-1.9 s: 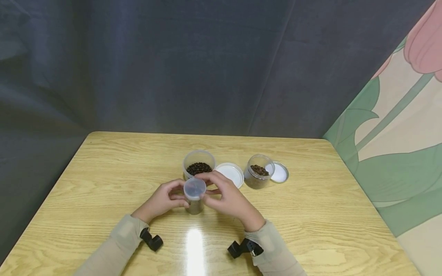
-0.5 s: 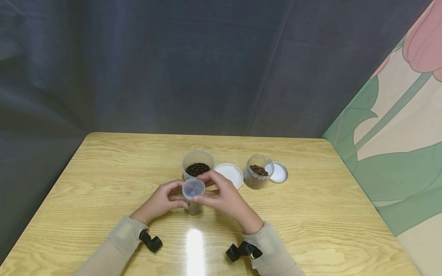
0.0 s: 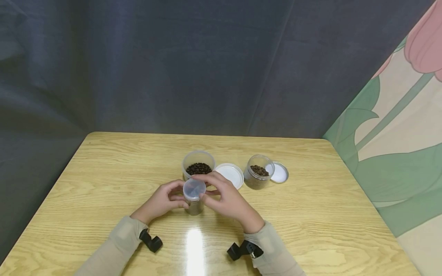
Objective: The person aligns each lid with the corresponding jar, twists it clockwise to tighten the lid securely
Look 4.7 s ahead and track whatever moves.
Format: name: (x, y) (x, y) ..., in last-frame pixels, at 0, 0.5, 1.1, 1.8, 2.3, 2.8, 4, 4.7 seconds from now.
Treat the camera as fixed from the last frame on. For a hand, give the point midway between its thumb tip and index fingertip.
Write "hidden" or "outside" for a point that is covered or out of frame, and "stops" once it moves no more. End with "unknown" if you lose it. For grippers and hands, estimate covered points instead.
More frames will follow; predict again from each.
tall narrow clear jar of coffee beans: (195, 203) (195, 204) (195, 203) (195, 204) (195, 204) (189, 204) (170, 191) hidden
small translucent lid: (195, 188) (194, 188) (195, 187) (195, 188) (194, 188) (189, 188) (166, 176) hidden
right hand: (200, 187) (199, 189) (200, 186) (199, 189) (199, 190) (196, 191) (177, 180) unknown

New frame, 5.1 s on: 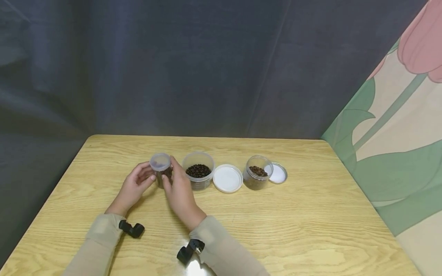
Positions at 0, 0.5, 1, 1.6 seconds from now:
tall narrow clear jar of coffee beans: (163, 175) (161, 169) (161, 166) (161, 166)

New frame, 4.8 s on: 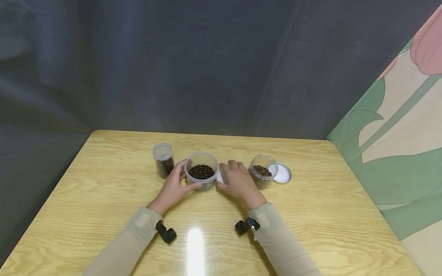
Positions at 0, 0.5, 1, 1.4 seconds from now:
wide clear jar of coffee beans: (202, 171) (201, 173) (202, 177) (202, 180)
large white lid: (221, 176) (222, 175) (223, 169) (224, 163)
right hand: (223, 173) (223, 173) (224, 168) (226, 158)

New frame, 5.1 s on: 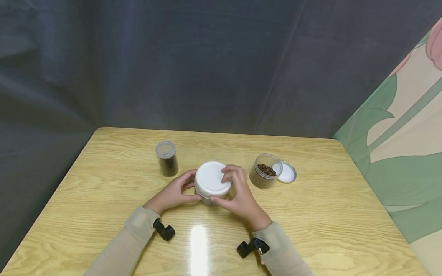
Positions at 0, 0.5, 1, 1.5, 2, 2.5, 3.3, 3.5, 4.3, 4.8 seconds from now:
right hand: (222, 191) (222, 192) (225, 181) (227, 179) (227, 181) (227, 178) (227, 179) (225, 180) (226, 179) (226, 182)

